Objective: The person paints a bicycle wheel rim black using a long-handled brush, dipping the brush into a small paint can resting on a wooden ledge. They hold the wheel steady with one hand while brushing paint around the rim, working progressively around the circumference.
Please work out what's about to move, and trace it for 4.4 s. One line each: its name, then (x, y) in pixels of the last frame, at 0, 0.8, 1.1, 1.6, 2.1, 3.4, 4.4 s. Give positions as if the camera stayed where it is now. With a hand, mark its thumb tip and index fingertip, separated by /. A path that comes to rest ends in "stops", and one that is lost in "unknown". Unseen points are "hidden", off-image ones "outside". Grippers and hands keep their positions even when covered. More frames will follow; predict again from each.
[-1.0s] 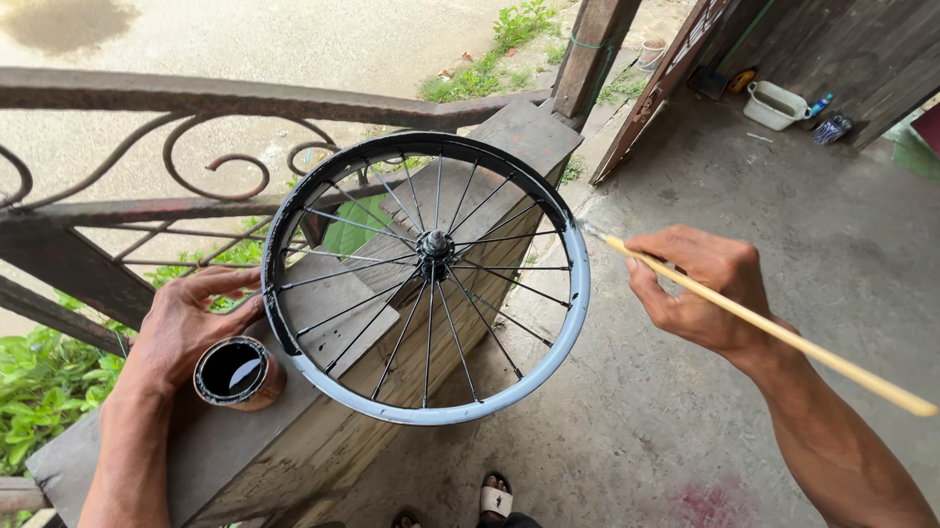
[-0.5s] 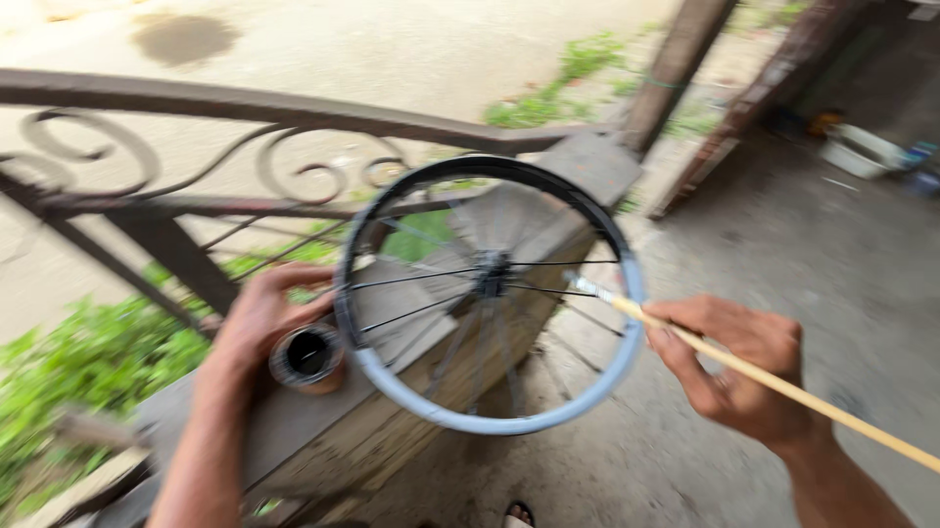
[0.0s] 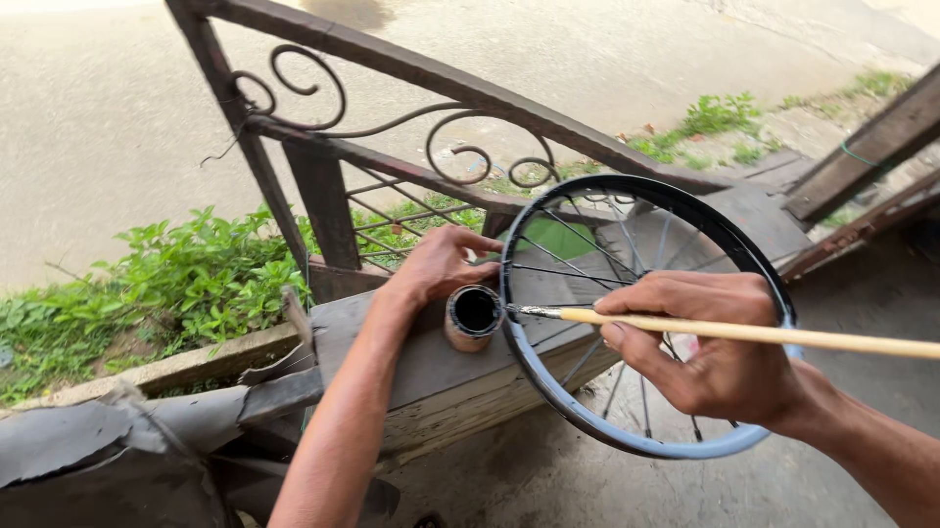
long wooden-handled paintbrush: (749, 333) (684, 275) (694, 272) (725, 300) (784, 467) outside outside
right hand: (612, 330)/(608, 308) (538, 302)/(535, 288) (558, 303)/(551, 296) (589, 314)/(583, 305) (616, 391)/(612, 372) (864, 408)/(866, 391) (866, 391)/(869, 373)

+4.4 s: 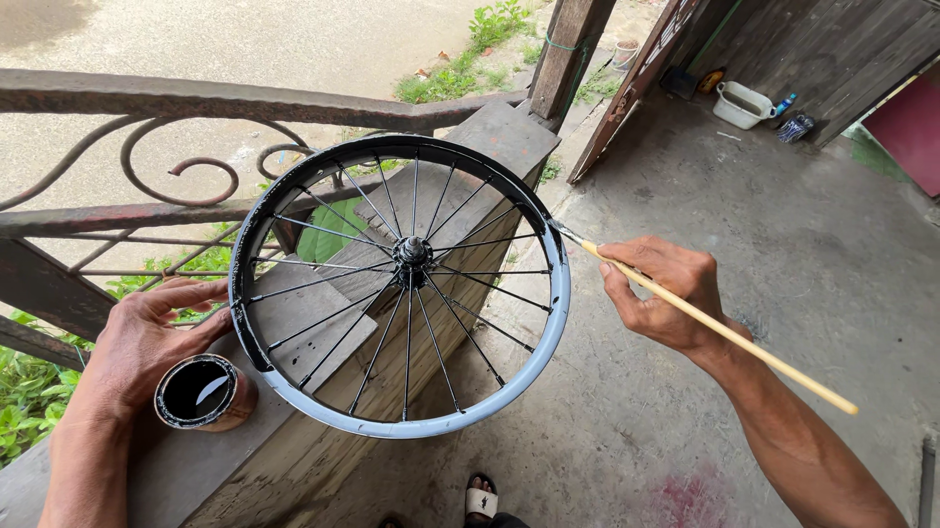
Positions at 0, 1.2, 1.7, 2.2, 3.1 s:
long wooden-handled paintbrush: (703, 318) (749, 414) (744, 369) (765, 407) (745, 367)
left hand: (239, 311)/(233, 285) (235, 313)/(232, 288) (236, 314)/(230, 288) (235, 313)/(228, 289) (82, 290)/(79, 277)
right hand: (609, 264)/(605, 248) (626, 327)/(623, 308) (632, 296)/(631, 282) (633, 323)/(631, 308) (635, 296)/(632, 280)

